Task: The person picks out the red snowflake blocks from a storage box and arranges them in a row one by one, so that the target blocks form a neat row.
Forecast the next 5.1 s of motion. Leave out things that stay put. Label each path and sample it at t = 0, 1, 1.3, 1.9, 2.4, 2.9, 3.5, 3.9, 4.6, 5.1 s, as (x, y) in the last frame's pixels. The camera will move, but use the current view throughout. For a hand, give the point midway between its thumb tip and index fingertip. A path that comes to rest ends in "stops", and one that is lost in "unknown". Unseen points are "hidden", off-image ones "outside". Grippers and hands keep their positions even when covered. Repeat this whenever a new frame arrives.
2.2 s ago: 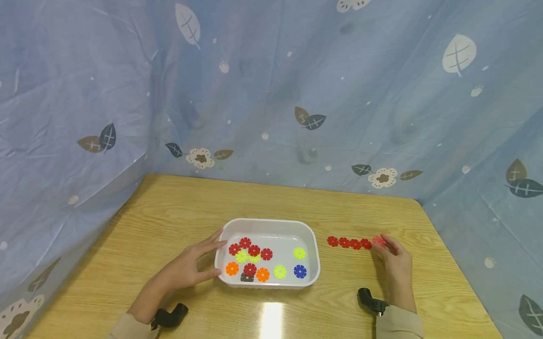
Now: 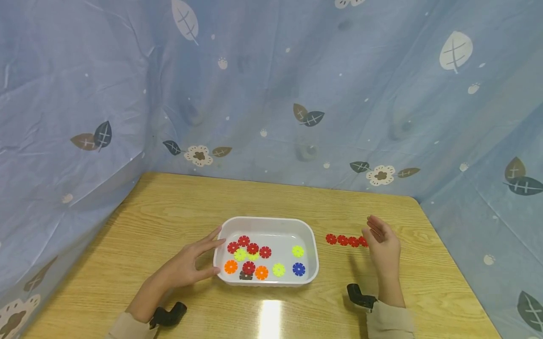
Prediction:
red snowflake block: (265, 251) (265, 251) (265, 251) (265, 250) (265, 250) (268, 247) (276, 234) (303, 234) (332, 244) (331, 250)
right hand: (369, 223) (278, 227) (266, 232) (263, 250) (264, 255) (266, 250) (278, 237) (306, 237) (336, 245) (336, 252)

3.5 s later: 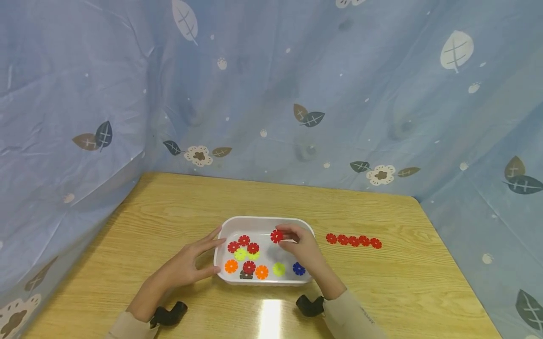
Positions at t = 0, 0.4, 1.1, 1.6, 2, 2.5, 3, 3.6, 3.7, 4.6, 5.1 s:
red snowflake block: (277, 235) (304, 236) (332, 245) (332, 251) stops
right hand: (279, 238) (306, 238) (336, 245) (337, 252) (339, 249) (330, 243) (296, 237) (255, 236) (253, 238) (252, 252) (252, 250)

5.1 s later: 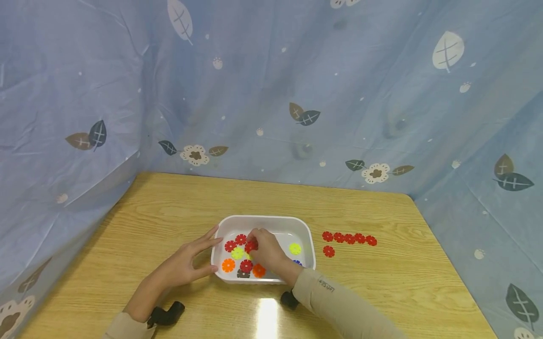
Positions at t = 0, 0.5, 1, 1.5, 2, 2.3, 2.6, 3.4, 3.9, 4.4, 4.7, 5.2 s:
red snowflake block: (250, 247) (251, 242) (270, 233) (319, 236) (340, 241) (342, 247) stops
right hand: (249, 250) (250, 243) (273, 235) (322, 237) (345, 242) (348, 247) (349, 250) (346, 240) (311, 240) (266, 242) (248, 253) (243, 265)

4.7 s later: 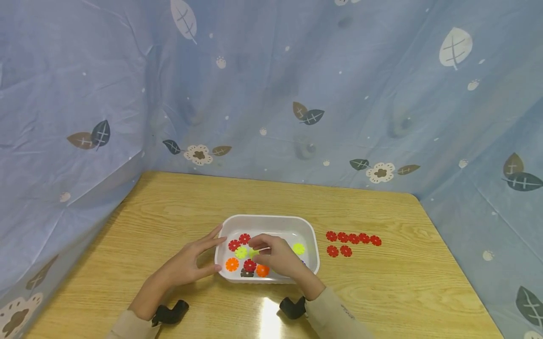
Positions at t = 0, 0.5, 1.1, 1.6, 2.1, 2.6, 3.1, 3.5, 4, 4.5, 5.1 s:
red snowflake block: (249, 266) (249, 266) (249, 264) (249, 261) (254, 253) (264, 240) (310, 229) (346, 236) (359, 245) (359, 249) (357, 250)
right hand: (252, 252) (246, 264) (247, 267) (247, 268) (248, 259) (264, 242) (311, 230) (348, 236) (362, 246) stops

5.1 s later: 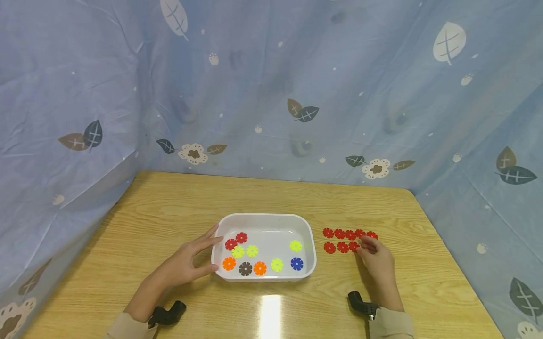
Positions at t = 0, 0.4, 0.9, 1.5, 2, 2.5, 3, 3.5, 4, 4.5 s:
right hand: (362, 244) (355, 237) (325, 237) (271, 234) (245, 232) (239, 234) stops

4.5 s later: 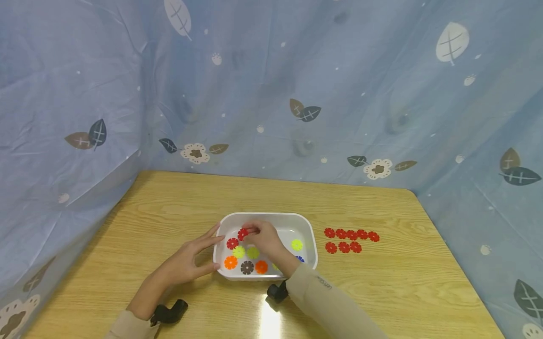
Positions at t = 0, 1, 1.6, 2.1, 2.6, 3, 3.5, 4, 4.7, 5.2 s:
red snowflake block: (243, 234) (288, 228) (342, 235) (361, 238) (369, 245) stops
right hand: (243, 236) (293, 228) (347, 235) (369, 240) (376, 247) (376, 248) (378, 246) (364, 238) (320, 236) (267, 225)

